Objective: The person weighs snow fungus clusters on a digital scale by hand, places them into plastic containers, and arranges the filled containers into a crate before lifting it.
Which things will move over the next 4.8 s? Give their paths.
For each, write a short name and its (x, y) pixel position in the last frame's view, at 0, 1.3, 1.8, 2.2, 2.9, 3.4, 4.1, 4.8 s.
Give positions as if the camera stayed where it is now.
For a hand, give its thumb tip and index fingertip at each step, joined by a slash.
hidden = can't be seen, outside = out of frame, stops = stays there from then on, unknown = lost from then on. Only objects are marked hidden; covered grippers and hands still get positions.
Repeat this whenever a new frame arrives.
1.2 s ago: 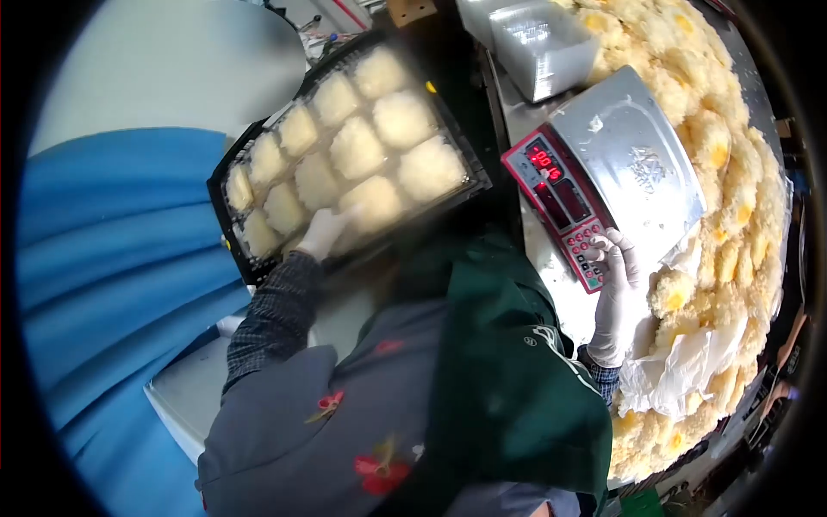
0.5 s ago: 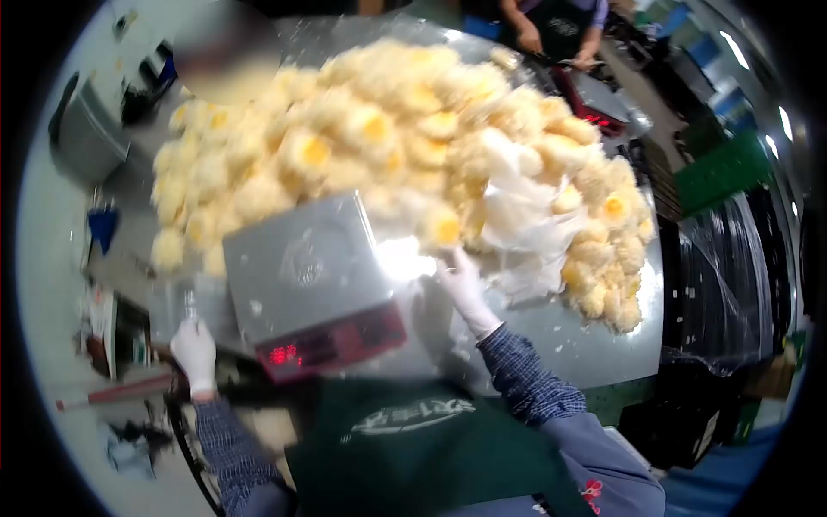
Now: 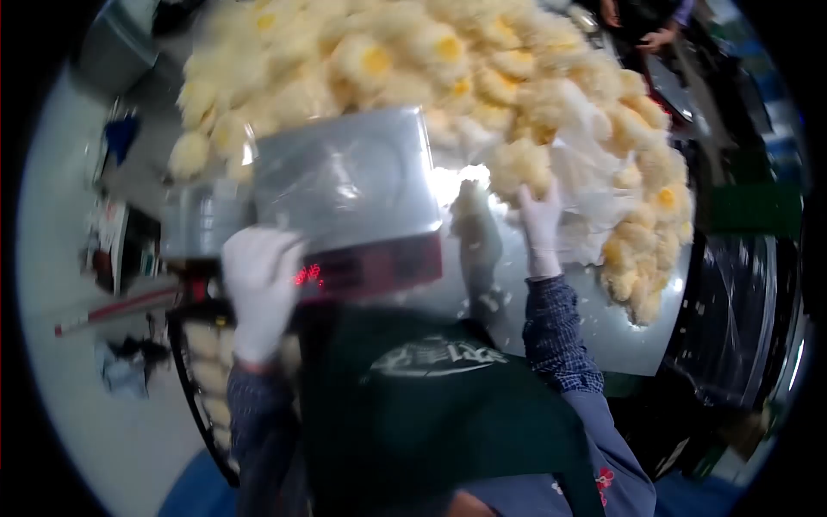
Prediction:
pale yellow snow fungus cluster: (519, 168) (355, 220) (293, 281) (274, 457) (290, 401) stops
clear plastic clamshell container: (317, 181) (356, 212) (292, 281) (274, 456) (290, 401) stops
pale yellow snow fungus cluster: (622, 280) (622, 280) (622, 280) (622, 280) (622, 280) (622, 280) (600, 281) (330, 231)
clear plastic clamshell container: (207, 220) (207, 220) (207, 220) (207, 220) (207, 220) (214, 213) (356, 193) (331, 210)
left hand: (294, 246)/(292, 242) (323, 266)/(330, 272) (250, 336)/(239, 303) (263, 473)/(259, 461) (214, 367)/(209, 362) (224, 224)/(216, 236) (357, 264)/(348, 234) (270, 287)/(257, 272)
right hand: (522, 184)/(534, 167) (401, 238)/(399, 233) (333, 317)/(326, 303) (326, 294)/(317, 287) (374, 279)/(364, 276) (524, 251)/(521, 239) (604, 288)/(605, 282) (382, 247)/(360, 246)

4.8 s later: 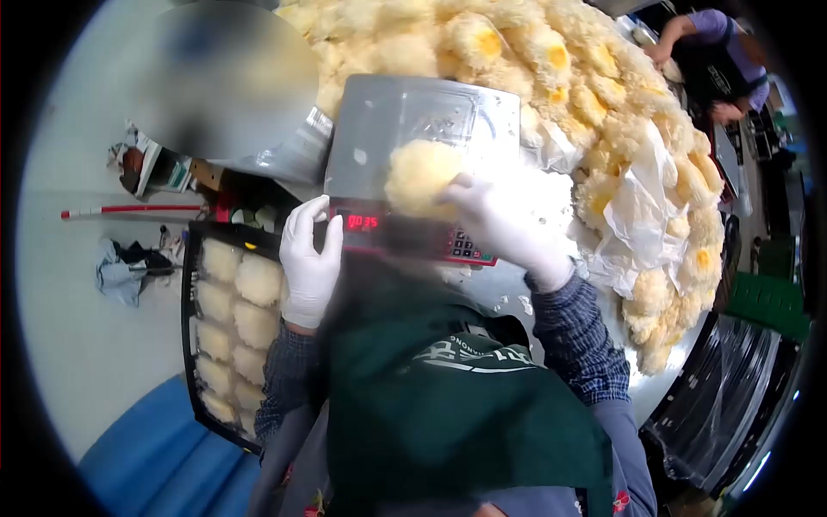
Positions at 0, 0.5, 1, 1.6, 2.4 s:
pale yellow snow fungus cluster: (424, 178) (416, 172) (438, 165) (239, 344) (254, 364)
clear plastic clamshell container: (424, 155) (424, 155) (445, 164) (240, 344) (254, 364)
left hand: (333, 219)/(324, 198) (363, 188)/(404, 223) (404, 199)/(410, 212) (229, 383)/(220, 376) (261, 431)/(247, 447)
right hand: (470, 210)/(449, 202) (491, 135)/(487, 121) (489, 197)/(490, 189) (382, 266)/(369, 255) (362, 283)/(354, 283)

